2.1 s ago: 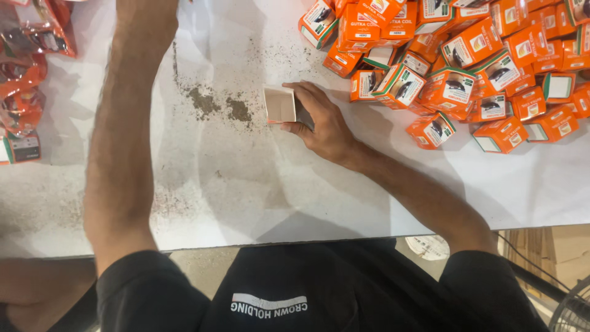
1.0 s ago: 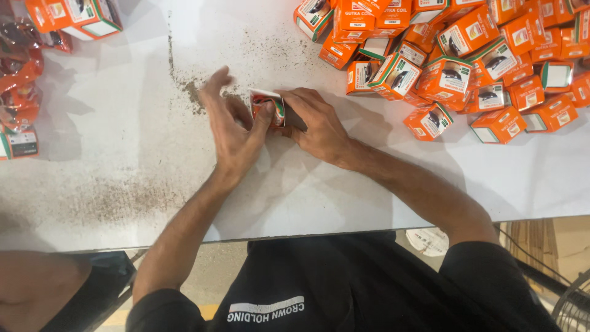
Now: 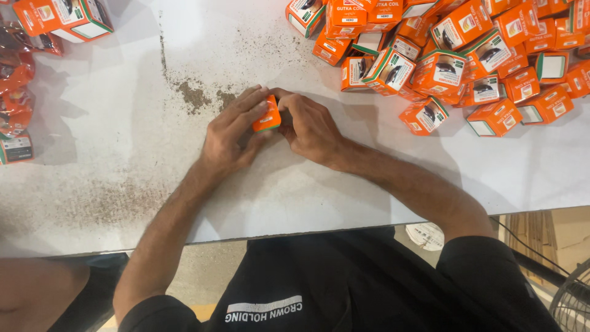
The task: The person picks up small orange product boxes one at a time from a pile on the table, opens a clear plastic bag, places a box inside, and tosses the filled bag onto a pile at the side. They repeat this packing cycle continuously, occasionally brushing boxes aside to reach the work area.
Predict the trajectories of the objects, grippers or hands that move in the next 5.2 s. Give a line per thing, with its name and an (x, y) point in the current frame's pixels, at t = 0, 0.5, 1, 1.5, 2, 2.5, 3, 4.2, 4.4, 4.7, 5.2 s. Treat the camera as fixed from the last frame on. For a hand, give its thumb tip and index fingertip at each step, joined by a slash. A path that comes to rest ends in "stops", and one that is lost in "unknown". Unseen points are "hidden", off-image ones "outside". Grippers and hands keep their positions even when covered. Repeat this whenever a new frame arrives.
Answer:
small orange product box: hidden hidden (121, 19) (243, 90) (266, 116) (265, 115) (270, 108) (260, 115) (263, 122) (262, 116) (287, 59)
orange and clear plastic packet: hidden hidden hidden hidden (98, 86) (114, 97) (269, 115) hidden hidden hidden hidden
orange and clear plastic packet: hidden hidden hidden hidden hidden (70, 83) (117, 67) stops
left hand: (262, 127)/(265, 103) (268, 130)/(254, 132) (148, 36)/(122, 7) (37, 27)/(17, 1) (110, 91)/(56, 73) (116, 109)/(104, 95) (273, 124)/(260, 110) (256, 118)/(258, 102) (267, 140)/(262, 114) (266, 132)/(259, 122) (131, 95)/(96, 69)
right hand: (276, 126)/(280, 107) (275, 127)/(276, 101) (253, 82)/(238, 59) (248, 114)/(247, 74) (270, 138)/(268, 100) (269, 139)/(266, 99) (281, 129)/(271, 97) (275, 133)/(271, 118) (278, 133)/(277, 111) (278, 133)/(280, 109) (285, 86)/(290, 57)

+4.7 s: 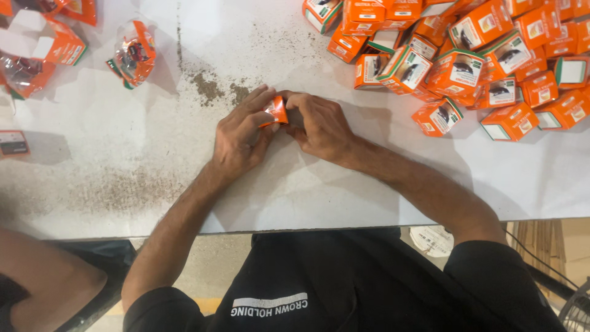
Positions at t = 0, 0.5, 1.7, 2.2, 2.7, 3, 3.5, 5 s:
small orange product box: (274, 111) (302, 53) hidden hidden hidden hidden hidden hidden
orange and clear plastic packet: (133, 55) (133, 55) (273, 119) (270, 109) (264, 109) hidden hidden hidden
small orange product box: (51, 41) (51, 41) (279, 109) (272, 108) (261, 105) (265, 108) (271, 110) hidden
left hand: (277, 126)/(270, 116) (145, 85)/(113, 57) (266, 125)/(266, 123) (262, 111)/(246, 95) (250, 113)/(257, 104) (260, 104)/(262, 91) (276, 128)/(269, 118) (259, 135)/(257, 130)
right hand: (288, 129)/(292, 105) (298, 81)/(306, 50) (279, 131)/(271, 97) (278, 133)/(271, 89) (278, 126)/(265, 98) (278, 127)/(271, 103) (283, 126)/(289, 103) (272, 130)/(268, 95)

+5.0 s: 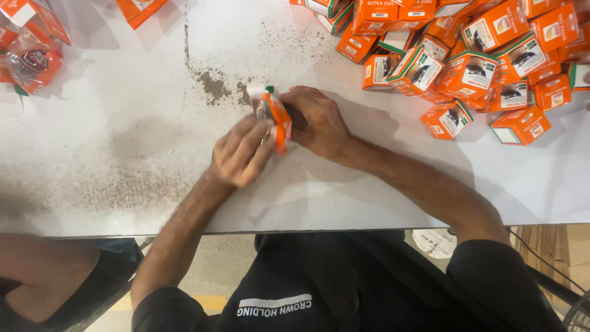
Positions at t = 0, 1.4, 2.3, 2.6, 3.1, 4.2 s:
small orange product box: (281, 109) (273, 112) (341, 11) hidden hidden hidden
small orange product box: hidden (84, 145) (84, 145) (256, 121) (290, 112) (277, 113)
orange and clear plastic packet: hidden hidden hidden hidden (189, 49) (275, 116)
left hand: (266, 136)/(264, 132) (261, 113)/(267, 100) (128, 127)/(68, 124) (227, 115)/(243, 95) (203, 49)/(189, 28) (276, 109)/(275, 102)
right hand: (279, 132)/(276, 97) (282, 130)/(283, 110) (297, 86)/(328, 31) (250, 133)/(242, 79) (287, 133)/(290, 98) (287, 138)/(286, 108)

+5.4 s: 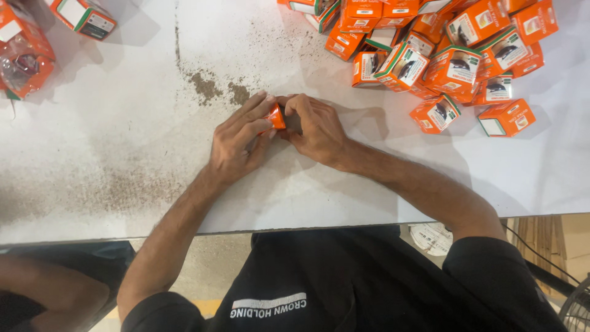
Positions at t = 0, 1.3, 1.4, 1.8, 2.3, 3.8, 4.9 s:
pile of orange product boxes: (454, 46) outside outside (489, 9) stops
small orange product box: (85, 17) (85, 17) (85, 17) (101, 41) (118, 68) (272, 101) (281, 108)
orange and clear plastic packet: (25, 70) (25, 70) (25, 70) (25, 70) hidden (276, 101) hidden
left hand: (273, 127)/(269, 121) outside unknown
right hand: (283, 131)/(293, 111) (465, 73)/(537, 9) (463, 84)/(522, 23) (246, 88)/(254, 27) (124, 19)/outside (287, 126)/(279, 97) (289, 124)/(297, 92)

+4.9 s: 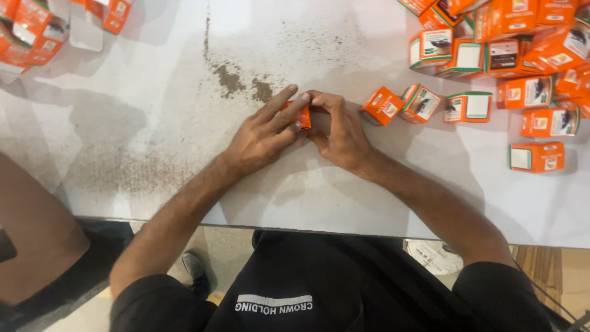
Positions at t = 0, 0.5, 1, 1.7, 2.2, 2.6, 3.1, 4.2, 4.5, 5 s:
small orange product box: (299, 115) (396, 8) stops
small orange product box: hidden hidden (281, 65) (309, 111) (303, 113) (297, 107) (291, 106) (325, 77) (368, 22) (368, 22)
orange and clear plastic packet: hidden hidden hidden (246, 100) (298, 111) (295, 111) hidden hidden hidden hidden
small orange product box: hidden hidden hidden (85, 13) (85, 13) (85, 13) (85, 13) (85, 13) (95, 13) (305, 100)
right hand: (303, 131)/(316, 102) (292, 102)/(296, 69) (291, 89)/(290, 45) (306, 133)/(310, 95) (306, 136)/(307, 97) (307, 130)/(312, 97) (313, 123)/(306, 95) (322, 92)/(330, 60) (300, 109)/(317, 61) (304, 121)/(312, 83)

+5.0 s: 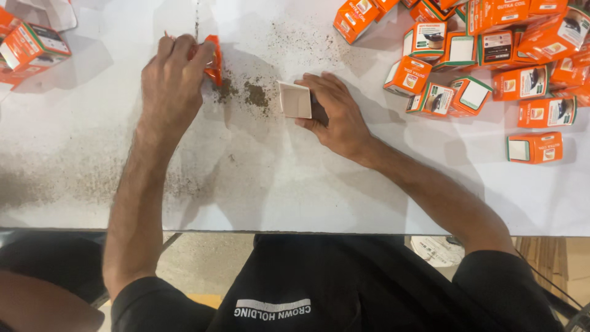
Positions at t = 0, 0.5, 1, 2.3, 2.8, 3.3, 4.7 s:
orange and clear plastic packet: (205, 61) (294, 117) (285, 107) hidden hidden hidden hidden
small orange product box: (297, 101) (306, 110) (286, 103) (294, 108) (294, 6) stops
small orange product box: hidden hidden (97, 4) (97, 4) outside (282, 87) (280, 103)
orange and clear plastic packet: hidden hidden hidden hidden hidden outside (278, 106)
left hand: (188, 70)/(205, 46) (299, 113)/(290, 114) (282, 99)/(272, 86) (301, 130)/(289, 124) (152, 2)/outside (152, 2)/outside (269, 110)/(279, 97)
right hand: (299, 121)/(304, 81) (300, 127)/(301, 96) (298, 129)/(303, 89) (302, 122)/(305, 96) (274, 95)/(272, 48) (286, 117)/(295, 64) (299, 126)/(282, 99)

